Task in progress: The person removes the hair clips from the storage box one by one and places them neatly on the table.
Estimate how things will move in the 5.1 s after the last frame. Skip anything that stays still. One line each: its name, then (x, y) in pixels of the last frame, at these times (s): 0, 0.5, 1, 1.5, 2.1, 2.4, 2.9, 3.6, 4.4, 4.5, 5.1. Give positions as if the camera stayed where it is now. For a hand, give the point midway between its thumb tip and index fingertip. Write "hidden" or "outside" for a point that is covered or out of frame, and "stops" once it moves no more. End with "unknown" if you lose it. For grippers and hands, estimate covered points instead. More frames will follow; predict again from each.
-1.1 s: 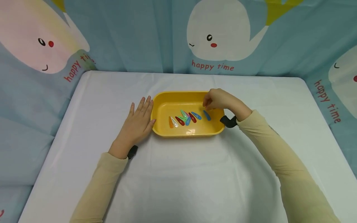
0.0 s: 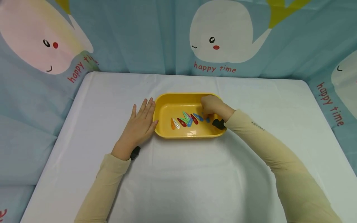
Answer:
blue hair clip: (208, 119) (204, 117) (203, 112) (208, 108) (219, 106) (224, 106) (232, 106) (230, 111) stops
right hand: (202, 114) (200, 116) (199, 110) (206, 106) (216, 104) (223, 105) (231, 104) (229, 109) stops

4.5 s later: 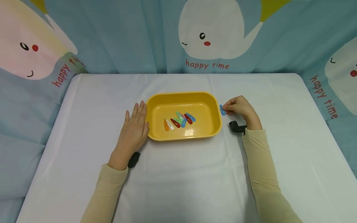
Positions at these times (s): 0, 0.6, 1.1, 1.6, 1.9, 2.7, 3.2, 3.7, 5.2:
right hand: (221, 109) (221, 108) (222, 108) (222, 108) (223, 108) (221, 102) (206, 100) (193, 102) (186, 112)

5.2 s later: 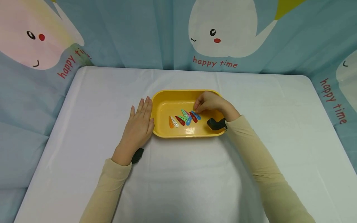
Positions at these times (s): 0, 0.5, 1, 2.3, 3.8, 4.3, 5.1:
blue hair clip: (196, 115) (196, 115) (196, 115) (195, 116) (207, 110) (211, 109) (219, 106)
right hand: (192, 110) (193, 113) (192, 115) (191, 115) (205, 109) (209, 109) (218, 104)

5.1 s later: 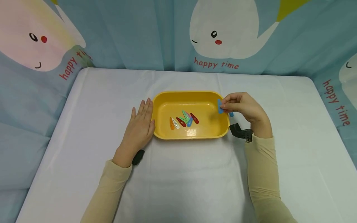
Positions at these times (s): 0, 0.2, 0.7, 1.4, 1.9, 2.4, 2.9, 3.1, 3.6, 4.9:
blue hair clip: (220, 107) (222, 106) (227, 105) (232, 105) (236, 107) (236, 110) stops
right hand: (219, 106) (221, 106) (226, 105) (232, 104) (235, 106) (234, 109) stops

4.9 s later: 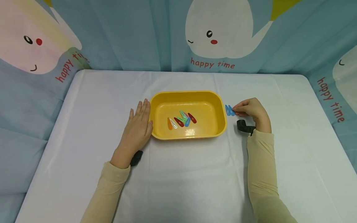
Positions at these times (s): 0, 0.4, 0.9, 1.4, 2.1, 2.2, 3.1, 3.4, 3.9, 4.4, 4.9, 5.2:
right hand: (231, 109) (232, 108) (232, 107) (231, 104) (222, 104) (220, 104) (200, 105) (194, 105) (188, 107) (188, 111) (189, 113) (189, 116)

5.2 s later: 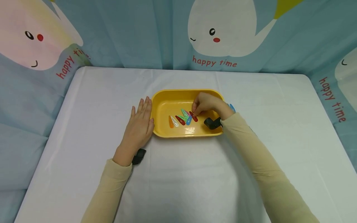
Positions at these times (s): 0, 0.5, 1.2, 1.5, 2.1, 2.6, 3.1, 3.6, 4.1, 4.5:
red hair clip: (194, 116) (194, 116) (194, 116) (194, 117) (194, 116) (195, 115) (197, 113) (202, 112) (210, 111) (213, 111)
right hand: (191, 114) (191, 115) (191, 115) (191, 116) (191, 115) (192, 113) (195, 112) (200, 110) (208, 110) (213, 110)

